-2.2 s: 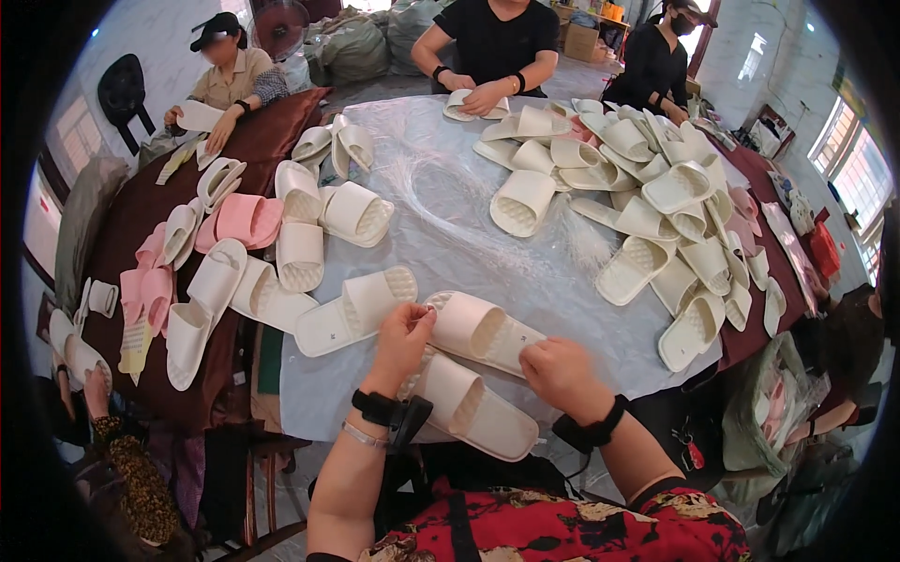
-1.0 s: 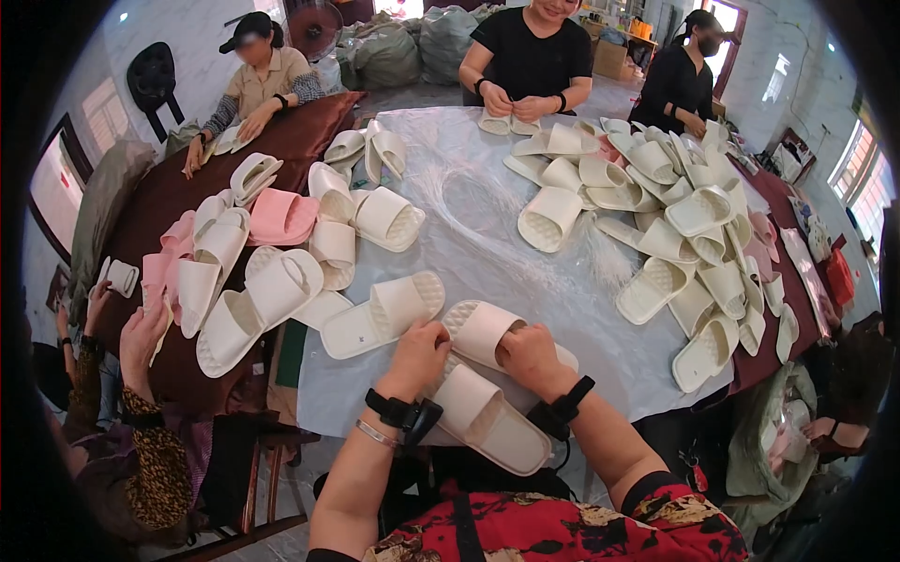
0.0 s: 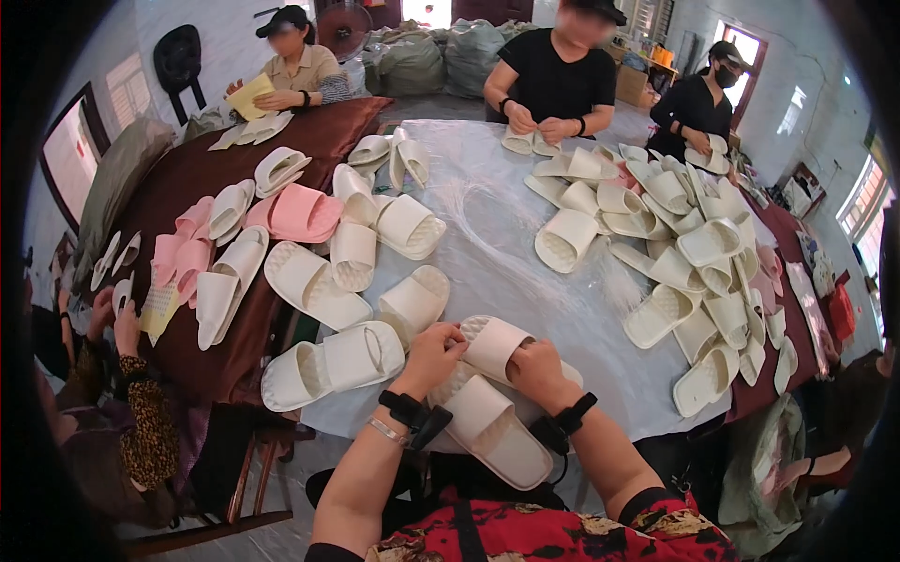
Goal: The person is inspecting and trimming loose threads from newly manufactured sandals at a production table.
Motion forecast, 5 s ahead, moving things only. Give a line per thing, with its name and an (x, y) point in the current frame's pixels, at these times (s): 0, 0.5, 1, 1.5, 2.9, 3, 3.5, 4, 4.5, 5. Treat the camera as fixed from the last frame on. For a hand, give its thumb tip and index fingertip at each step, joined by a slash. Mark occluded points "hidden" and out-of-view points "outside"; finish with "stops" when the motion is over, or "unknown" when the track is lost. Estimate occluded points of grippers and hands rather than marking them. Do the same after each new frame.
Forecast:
thin clear plastic tie: (464, 341) (469, 337) (468, 335) (463, 346) (469, 367) (470, 368) (476, 372) (481, 373) stops
left hand: (463, 343)/(459, 339) (469, 337)/(466, 338) (463, 338)/(460, 339) (463, 349)/(463, 347) (461, 374)/(458, 369) (464, 375)/(460, 369) (471, 378)/(466, 375) (475, 379)/(473, 372) stops
right hand: (508, 364)/(510, 364) (510, 362)/(514, 363) (498, 350)/(494, 332) (466, 359)/(459, 328) (480, 372)/(483, 364) (483, 372)/(485, 365) (487, 377)/(488, 368) stops

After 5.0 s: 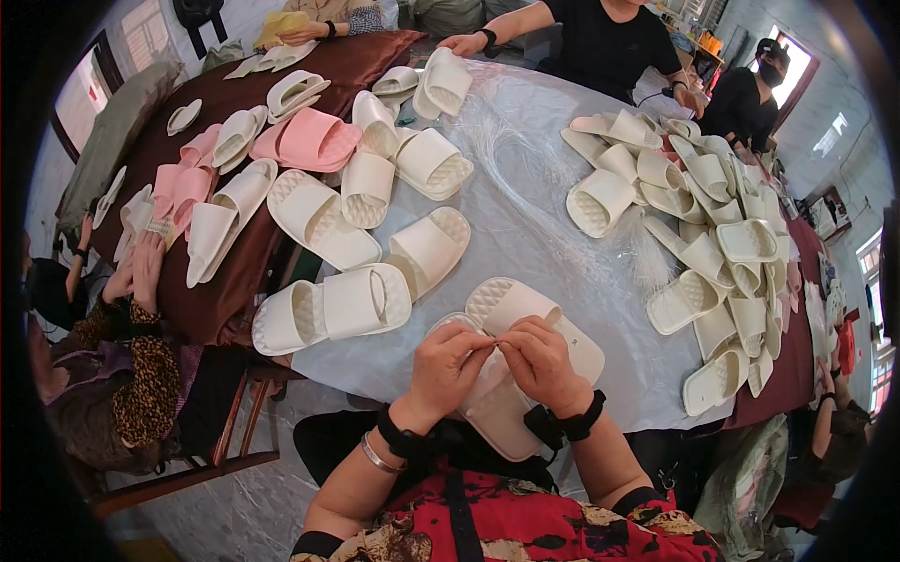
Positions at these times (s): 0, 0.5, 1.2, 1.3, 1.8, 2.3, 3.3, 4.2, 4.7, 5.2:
cream slide sandal: (300, 316) (300, 316) (300, 316) (300, 316) (300, 316) (300, 316) (300, 316) (309, 318) (376, 324) (414, 327)
cream slide sandal: (357, 302) (357, 302) (357, 302) (357, 302) (357, 302) (357, 302) (357, 302) (378, 299) (452, 316) (483, 327)
thin clear plastic tie: (496, 340) (496, 342) (488, 335) (488, 336) (485, 335) (479, 335) hidden hidden hidden hidden
left hand: (487, 347)/(488, 340) (488, 348)/(488, 341) (482, 345)/(481, 340) (482, 346)/(480, 341) (478, 344)/(475, 340) (474, 344)/(472, 340) (447, 331)/(444, 326) (318, 307)/(279, 293) (366, 319)/(335, 302) (403, 322)/(373, 301)
right hand: (504, 344)/(503, 338) (504, 345)/(504, 341) (498, 345)/(495, 333) (498, 347)/(493, 334) (495, 350)/(489, 340) (490, 351)/(485, 340) unknown

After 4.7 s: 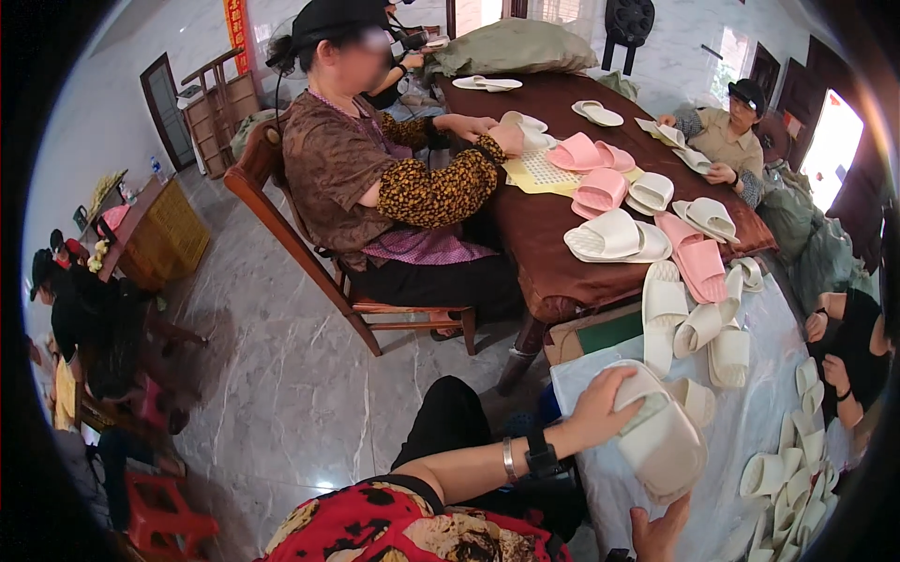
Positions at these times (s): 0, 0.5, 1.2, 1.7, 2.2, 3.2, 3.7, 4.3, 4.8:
cream slide sandal: (644, 412) (658, 437) (643, 496) (639, 499) (623, 434) (641, 463) (646, 461) stops
cream slide sandal: (665, 452) (675, 477) (727, 507) (716, 494) (669, 472) (713, 504) stops
left hand: (636, 400)/(632, 370) (652, 427)/(648, 396) (666, 485)/(699, 456) (665, 492)/(684, 469) (610, 432)/(617, 402) (618, 454)/(634, 427) (626, 447)/(638, 422) stops
right hand: (647, 502)/(673, 480) (658, 510)/(662, 494) (754, 527)/(757, 529) (746, 499)/(743, 497) (664, 488)/(680, 471) (702, 500)/(702, 493) (706, 492)/(710, 495) (704, 485)/(707, 494) (701, 493)/(702, 497)

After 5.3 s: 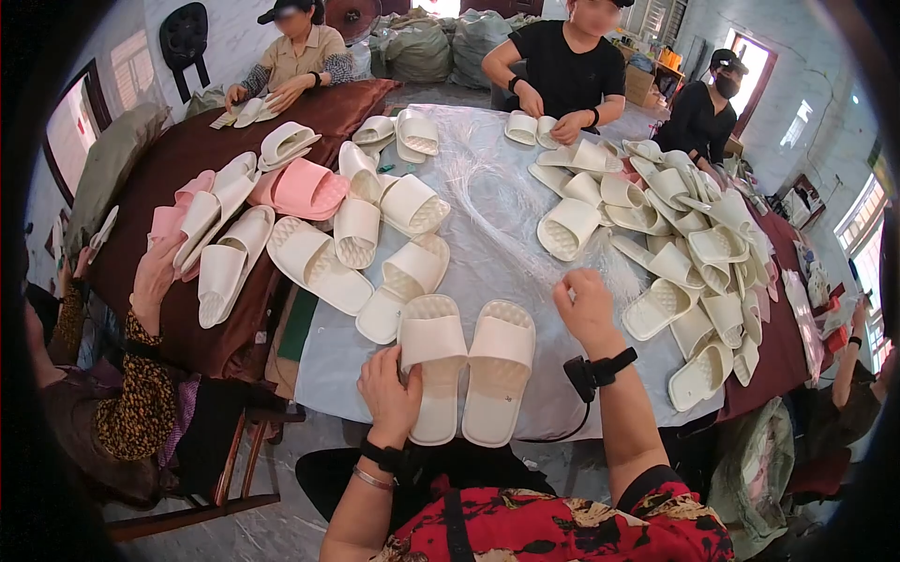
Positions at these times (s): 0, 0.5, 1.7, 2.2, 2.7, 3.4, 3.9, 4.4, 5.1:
cream slide sandal: (433, 368) (433, 367) (433, 368) (439, 381) (454, 398) stops
thin clear plastic tie: (560, 282) (614, 322) (501, 425) (455, 393) (445, 372) (432, 345) (419, 336) (421, 334) (463, 306)
left hand: (418, 368)/(400, 348) (418, 368)/(399, 348) (517, 424)/(525, 403) (428, 330)/(423, 310) (440, 351)/(435, 355) (429, 342)/(430, 345) (417, 328)/(417, 333) (420, 329)/(418, 334) (462, 307)/(456, 307)
right hand: (560, 288)/(565, 292) (659, 346)/(647, 357) (498, 444)/(510, 427) (475, 410)/(461, 397) (438, 418)/(447, 397) (457, 420)/(459, 406) (494, 487)/(482, 473) (507, 486)/(490, 476) (523, 396)/(535, 405)

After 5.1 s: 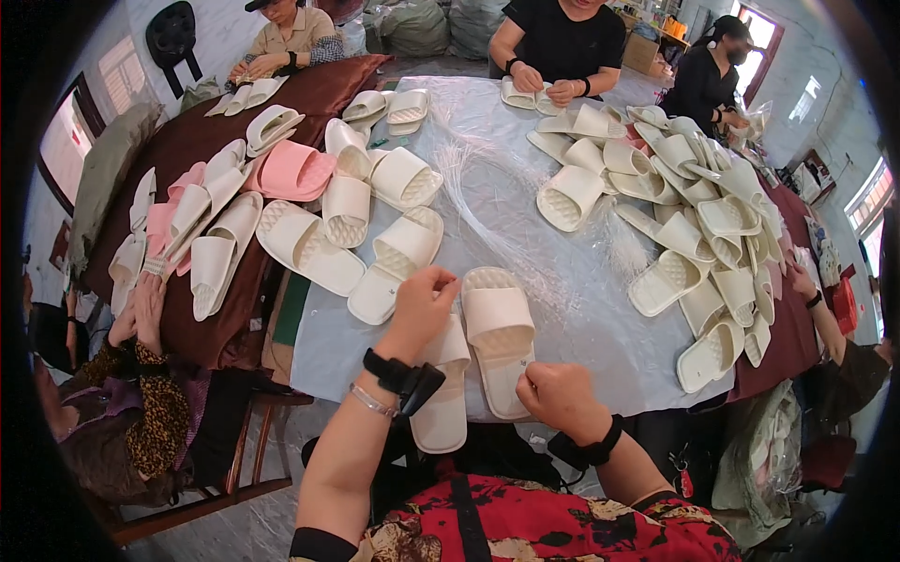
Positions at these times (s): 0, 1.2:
right hand: (522, 377)/(535, 386) (512, 345)/(519, 339)

